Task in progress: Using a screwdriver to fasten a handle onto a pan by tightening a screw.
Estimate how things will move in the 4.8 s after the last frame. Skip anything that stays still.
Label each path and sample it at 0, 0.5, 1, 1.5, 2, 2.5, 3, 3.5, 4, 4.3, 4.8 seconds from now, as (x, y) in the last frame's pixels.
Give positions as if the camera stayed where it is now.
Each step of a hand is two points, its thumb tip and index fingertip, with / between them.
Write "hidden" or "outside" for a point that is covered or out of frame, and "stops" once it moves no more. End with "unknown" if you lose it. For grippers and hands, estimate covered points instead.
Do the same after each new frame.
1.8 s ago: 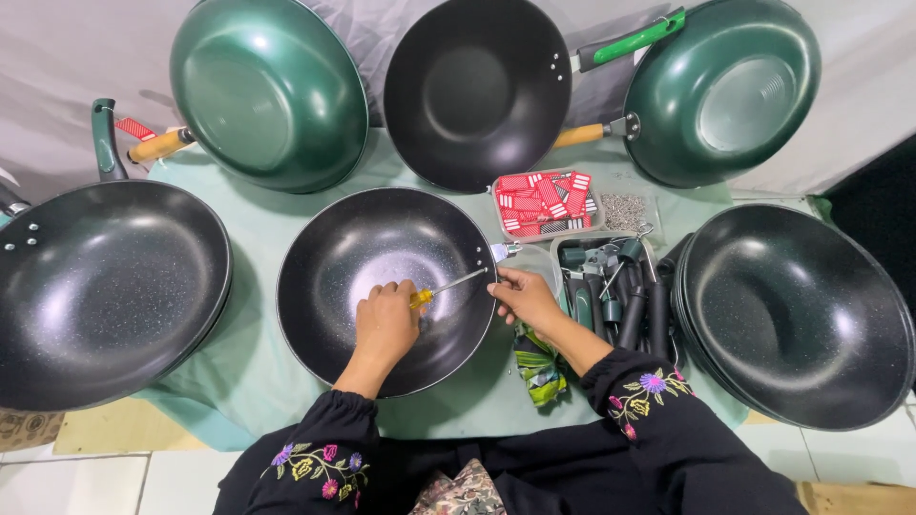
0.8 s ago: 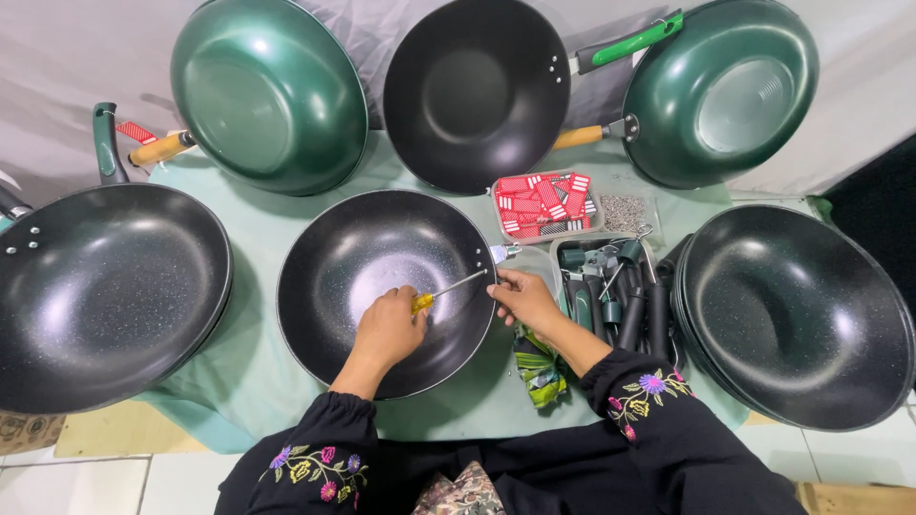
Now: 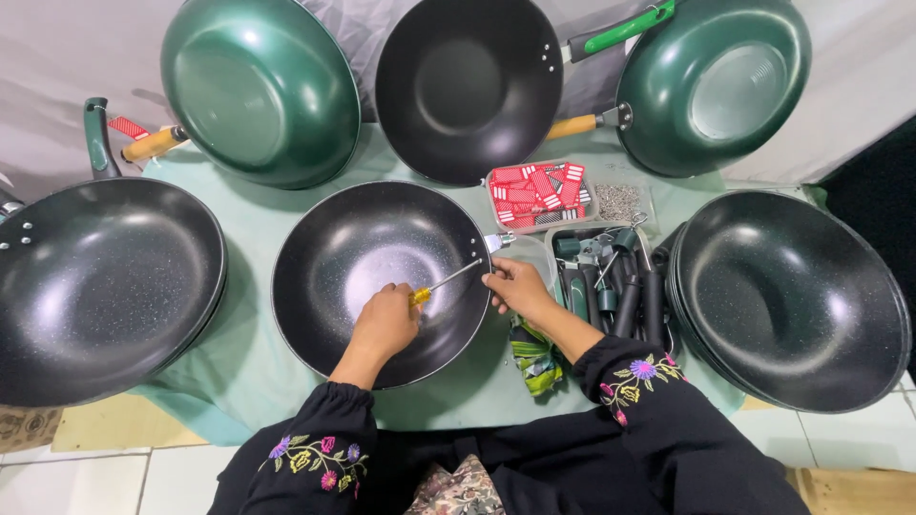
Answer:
left hand: (413, 310)/(407, 301) (418, 306)/(408, 293) (418, 303)/(409, 283) (408, 297)/(407, 278) (410, 295)/(405, 287) stops

